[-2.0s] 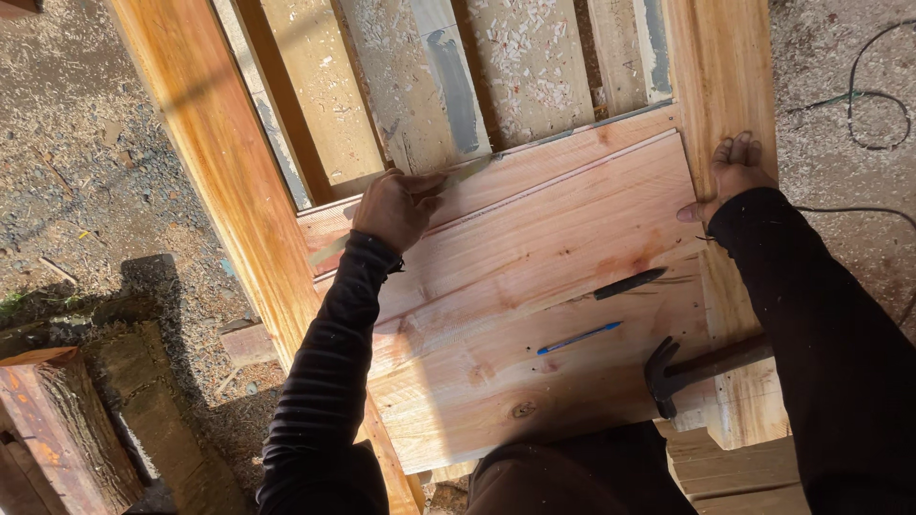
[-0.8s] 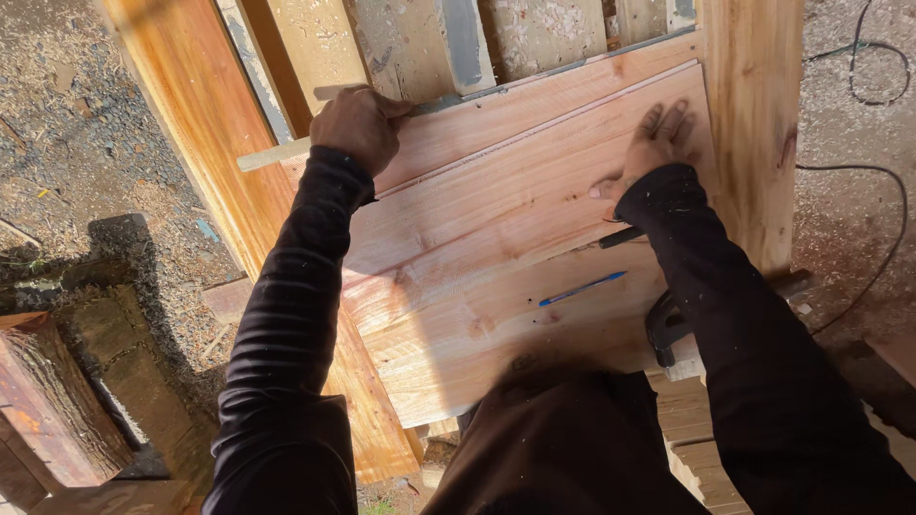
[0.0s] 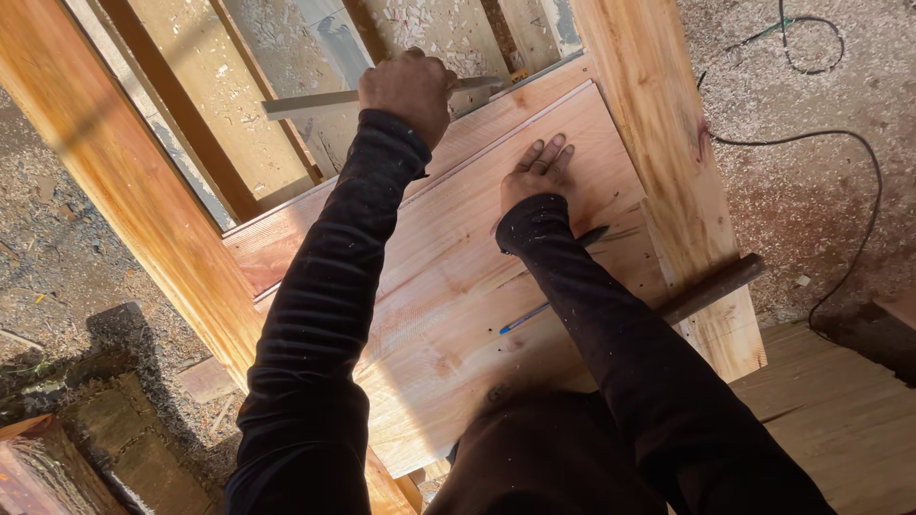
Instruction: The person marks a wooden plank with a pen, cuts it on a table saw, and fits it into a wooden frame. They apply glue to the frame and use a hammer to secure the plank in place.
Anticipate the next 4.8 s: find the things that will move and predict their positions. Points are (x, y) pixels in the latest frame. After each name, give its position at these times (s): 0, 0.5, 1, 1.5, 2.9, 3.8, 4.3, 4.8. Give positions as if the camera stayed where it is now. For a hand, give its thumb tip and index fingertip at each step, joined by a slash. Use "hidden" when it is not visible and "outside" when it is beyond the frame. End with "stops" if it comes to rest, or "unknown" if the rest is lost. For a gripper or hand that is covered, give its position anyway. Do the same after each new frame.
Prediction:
thin wooden glue stick: (386, 96) (480, 43) (385, 95) (339, 163) (468, 95) hidden hidden outside
left hand: (444, 85)/(443, 86) (531, 51)/(522, 47) (435, 93)/(436, 95) (385, 142)/(396, 129) (505, 75)/(500, 74) unknown

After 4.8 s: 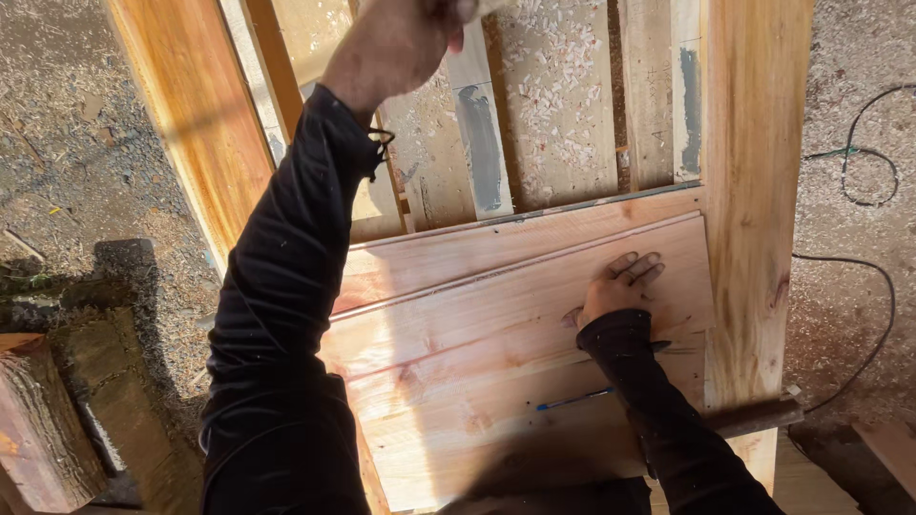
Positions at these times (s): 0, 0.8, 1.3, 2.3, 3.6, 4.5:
thin wooden glue stick: (479, 7) (360, 238) (365, 210) (243, 272) (237, 266) (199, 271)
left hand: (450, 70)/(468, 61) (389, 244)/(421, 229) (408, 236)/(406, 233) (292, 278)/(302, 259) (295, 264)/(299, 250) (245, 268)/(268, 247)
right hand: (567, 317)/(637, 252) (471, 346)/(525, 274) (468, 341)/(524, 271) stops

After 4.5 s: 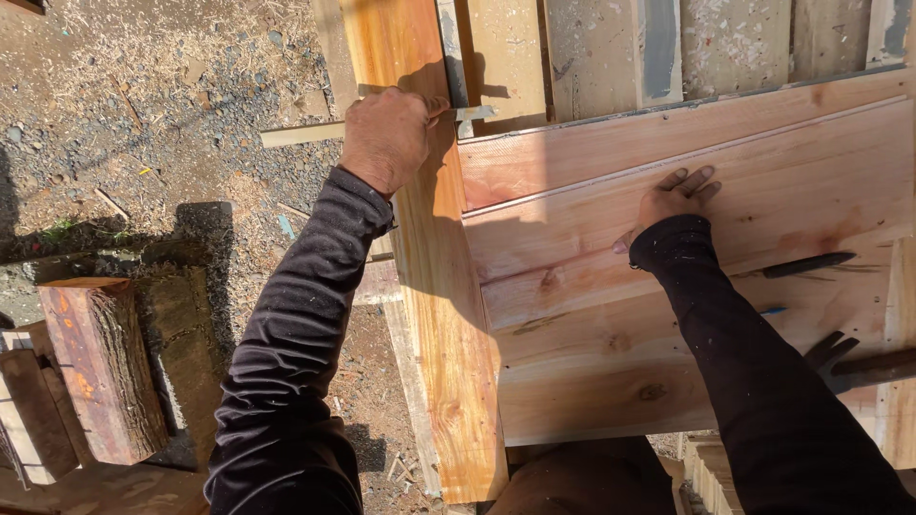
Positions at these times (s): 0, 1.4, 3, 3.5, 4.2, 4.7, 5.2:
thin wooden glue stick: (375, 126) (443, 220) hidden hidden (482, 188) (450, 182) (456, 114)
left hand: (422, 125)/(442, 109) (453, 211)/(446, 162) unknown
right hand: (615, 249)/(692, 168) (619, 245)/(691, 164) (617, 246)/(692, 166) (639, 243)/(685, 166) (614, 249)/(689, 167) (617, 250)/(692, 166) (622, 254)/(693, 169)

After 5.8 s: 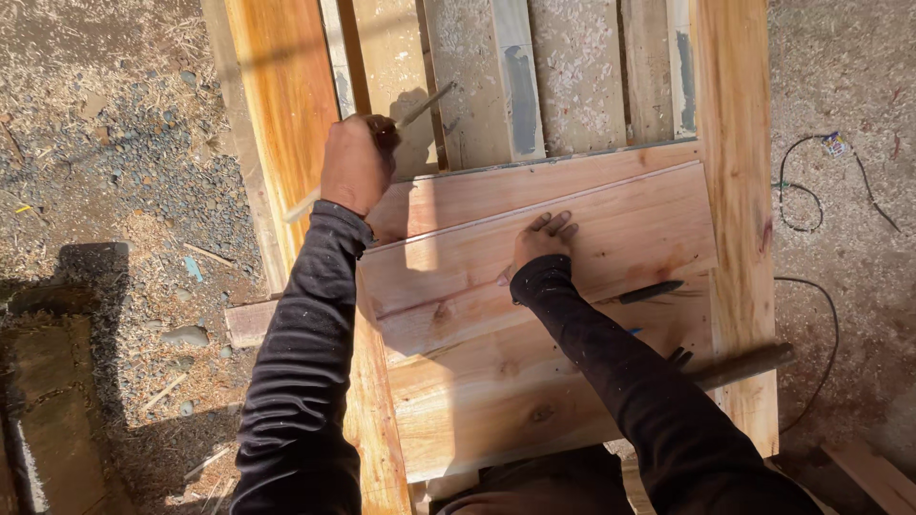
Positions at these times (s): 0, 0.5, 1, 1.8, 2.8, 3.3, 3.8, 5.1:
thin wooden glue stick: (371, 150) outside hidden hidden outside outside outside hidden
pinkish wooden plank: (541, 269) (541, 269) (541, 269) (553, 268) (542, 252) (509, 90) (518, 98) (518, 110)
left hand: (393, 134)/(392, 124) outside outside (428, 296)/(373, 292) (547, 212)/(494, 215) (542, 24)/(477, 36) (548, 43)/(487, 51) (601, 155)/(587, 163)
right hand: (500, 290)/(551, 219) (583, 266)/(627, 205) (587, 264)/(622, 219) (674, 241)/(679, 236) (709, 195)/(722, 181) (529, 31)/(558, 13) (536, 48)/(560, 32) (543, 106)/(561, 73)

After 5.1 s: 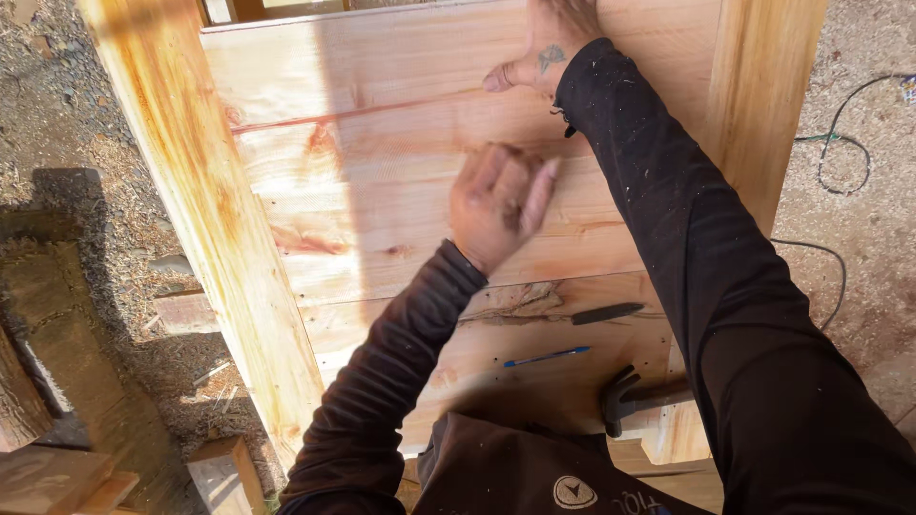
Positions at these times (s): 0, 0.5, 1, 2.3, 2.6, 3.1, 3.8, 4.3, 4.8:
pinkish wooden plank: (465, 83) (467, 92) (469, 100) (453, 129) (451, 132) (430, 95) (453, 123) (450, 117) (451, 124)
claw hammer: (655, 396) (655, 396) (683, 383) (222, 167) (236, 147) (209, 111) (193, 139) (195, 99) (244, 97)
left hand: (548, 179)/(530, 187) (633, 342)/(633, 322) (655, 411)/(654, 396) (198, 239)/(82, 208) (208, 199)/(134, 167) (176, 183)/(86, 139) (141, 174)/(105, 142) (160, 169)/(48, 142) (208, 175)/(133, 123)

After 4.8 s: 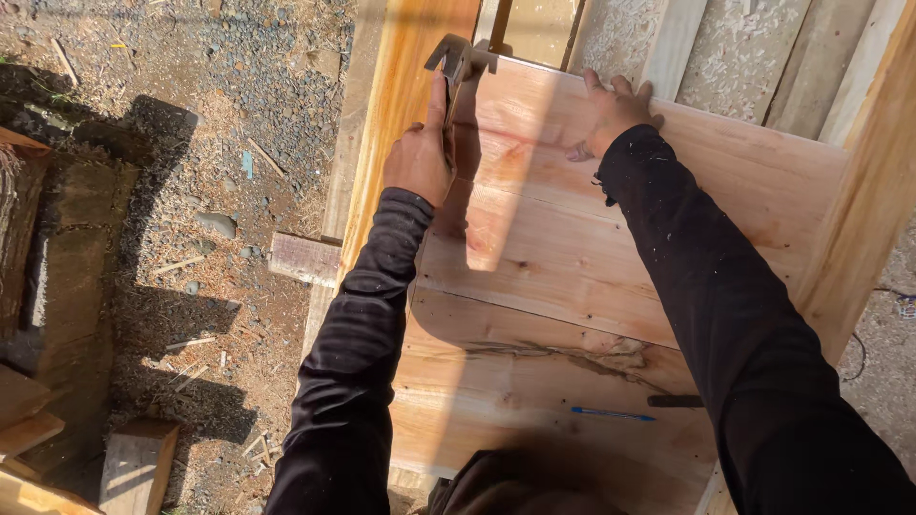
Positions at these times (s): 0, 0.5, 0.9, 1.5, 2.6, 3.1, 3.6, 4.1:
pinkish wooden plank: (641, 175) (652, 148) (652, 165) (674, 161) stops
claw hammer: (451, 100) (436, 193) (440, 207) (491, 189) (828, 233) (825, 164) outside hidden
left hand: (450, 138)/(435, 78) (438, 228)/(433, 180) (443, 246)/(431, 198) (492, 224)/(478, 180) (796, 252)/(856, 216) (794, 190)/(868, 137) outside unknown
right hand: (568, 172)/(583, 75) (571, 159)/(595, 66) (572, 159)/(609, 69) (603, 173)/(655, 115) (667, 255)/(706, 236) (726, 216)/(771, 189) (637, 193)/(678, 142) (619, 199)/(656, 146)

